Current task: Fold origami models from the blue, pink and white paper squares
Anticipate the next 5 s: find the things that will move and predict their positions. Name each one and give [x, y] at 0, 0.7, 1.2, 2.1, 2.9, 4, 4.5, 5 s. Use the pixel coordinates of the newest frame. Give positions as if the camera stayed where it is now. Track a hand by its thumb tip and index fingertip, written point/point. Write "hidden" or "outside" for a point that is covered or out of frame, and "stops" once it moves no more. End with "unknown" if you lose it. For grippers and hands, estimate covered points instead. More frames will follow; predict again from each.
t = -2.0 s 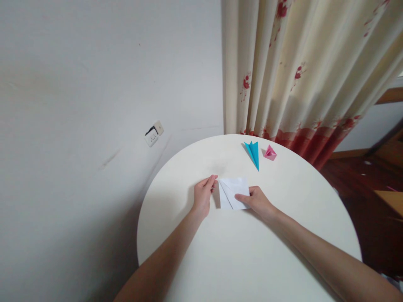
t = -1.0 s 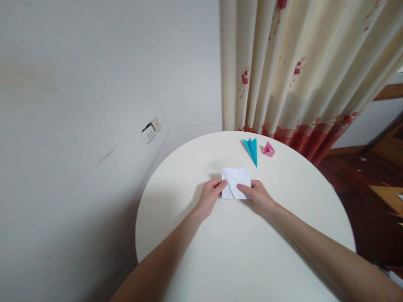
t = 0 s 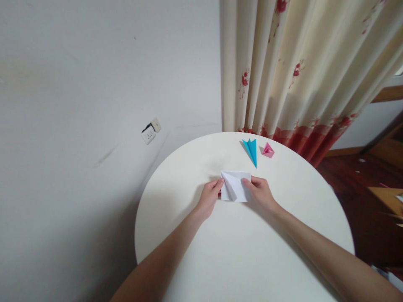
left hand: [224, 179]/[229, 184] [229, 183]/[233, 187] [224, 181]/[226, 188] [231, 186]/[231, 198] [226, 182]/[229, 187] [223, 184]/[225, 175] [227, 188]/[229, 178] [230, 190]/[230, 175]
right hand: [242, 179]/[239, 185] [244, 178]/[240, 183] [242, 187]/[238, 184] [240, 186]/[236, 179] [238, 191]/[232, 184] [242, 184]/[252, 164] [239, 192]/[239, 184] [244, 187]/[244, 180]

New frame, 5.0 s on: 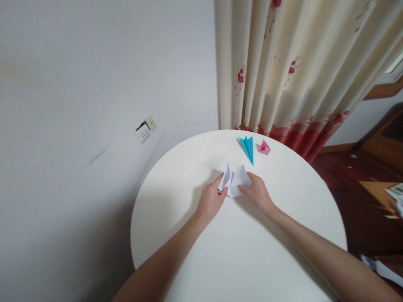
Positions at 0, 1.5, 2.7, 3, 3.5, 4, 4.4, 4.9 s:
folded white paper: [235, 181] [235, 187] [236, 191] [236, 191] [230, 186] [228, 184] [228, 184] [221, 180]
left hand: [227, 188]/[227, 173] [225, 184]/[231, 181] [227, 186]/[232, 188] [226, 185]/[231, 184] [223, 181]/[224, 178] [220, 176]/[225, 178] [219, 177]/[220, 179] [217, 176]/[218, 171]
right hand: [241, 185]/[240, 178] [242, 179]/[245, 189] [242, 180]/[240, 181] [242, 178]/[239, 179] [241, 179]/[234, 177] [238, 184]/[236, 173] [243, 177]/[241, 171] [225, 200]/[223, 190]

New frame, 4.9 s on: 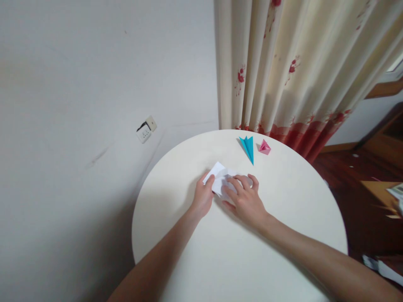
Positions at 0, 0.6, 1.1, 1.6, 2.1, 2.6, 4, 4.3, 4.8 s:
folded white paper: [221, 180] [225, 178] [227, 176] [236, 190] [234, 206] [232, 203] [213, 179] stops
left hand: [217, 175]/[218, 170] [223, 180]/[221, 165] [227, 182]/[230, 179] [225, 179]/[229, 182] [228, 181]/[232, 185] [225, 180]/[226, 184] [204, 170]/[206, 174] [203, 170]/[205, 171] [204, 170]/[204, 170]
right hand: [225, 199]/[223, 189] [231, 189]/[227, 186] [230, 190]/[227, 184] [252, 167]/[244, 167] [233, 186]/[234, 189] [231, 187]/[230, 180] [227, 196]/[221, 190] [230, 185]/[234, 177] [229, 189]/[233, 178]

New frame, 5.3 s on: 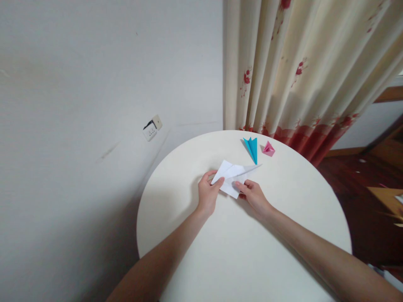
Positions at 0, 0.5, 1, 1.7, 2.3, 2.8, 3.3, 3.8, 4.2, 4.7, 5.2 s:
folded white paper: [229, 178] [234, 177] [235, 178] [231, 187] [229, 190] [230, 196] [231, 193] [229, 206] [233, 194] [234, 198] [234, 209]
left hand: [225, 178]/[217, 172] [228, 180]/[220, 173] [235, 186]/[222, 170] [233, 183]/[232, 189] [233, 184]/[232, 189] [235, 192]/[233, 193] [234, 186]/[234, 190] [218, 173]/[221, 176] [230, 189]/[231, 191] [235, 192]/[234, 194] [237, 190]/[236, 196]
right hand: [236, 182]/[233, 184] [243, 177]/[239, 186] [241, 178]/[241, 185] [234, 189]/[239, 198] [233, 191]/[241, 200] [235, 188]/[240, 198] [233, 192]/[232, 195] [232, 207]/[233, 207] [234, 195]/[234, 196] [237, 187]/[240, 193] [234, 201]/[235, 204]

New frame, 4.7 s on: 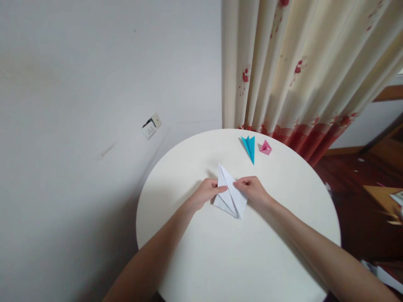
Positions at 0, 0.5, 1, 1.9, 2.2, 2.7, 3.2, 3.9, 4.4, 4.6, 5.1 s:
folded white paper: [229, 194] [229, 204] [229, 210] [231, 186] [233, 181] [233, 184] [237, 189] [240, 170] [226, 182] [228, 184] [231, 190]
left hand: [230, 188]/[230, 191] [232, 186]/[231, 192] [221, 173]/[225, 177] [232, 185]/[231, 180] [232, 183]/[233, 185] [235, 191]/[233, 187] [234, 198]/[234, 192] [224, 176]/[218, 169] [226, 180]/[225, 173] [229, 183]/[227, 177] [231, 186]/[231, 180]
right hand: [232, 184]/[235, 190] [229, 197]/[230, 200] [228, 204]/[230, 206] [233, 180]/[232, 182] [236, 174]/[235, 176] [238, 173]/[237, 176] [257, 161]/[255, 166] [243, 170]/[242, 172] [242, 182]/[229, 173] [245, 169]/[239, 168] [235, 180]/[232, 182]

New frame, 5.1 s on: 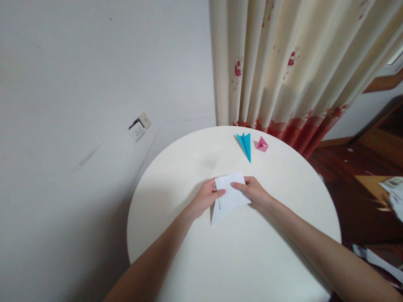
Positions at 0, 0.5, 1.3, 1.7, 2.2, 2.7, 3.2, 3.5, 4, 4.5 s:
folded white paper: [229, 195] [229, 199] [231, 200] [231, 201] [234, 200] [232, 201] [229, 197] [228, 195] [232, 204] [231, 199]
left hand: [229, 191]/[228, 183] [228, 190]/[229, 191] [228, 190]/[232, 182] [225, 192]/[233, 185] [232, 198]/[237, 189] [233, 193]/[230, 201] [229, 189]/[228, 195] [229, 188]/[228, 193] [233, 197]/[232, 204] [231, 190]/[231, 196]
right hand: [232, 184]/[229, 185] [230, 188]/[229, 189] [233, 183]/[232, 187] [234, 183]/[233, 187] [233, 180]/[234, 187] [232, 182]/[233, 189] [236, 176]/[235, 185] [231, 184]/[230, 186] [232, 180]/[233, 189] [237, 173]/[235, 183]

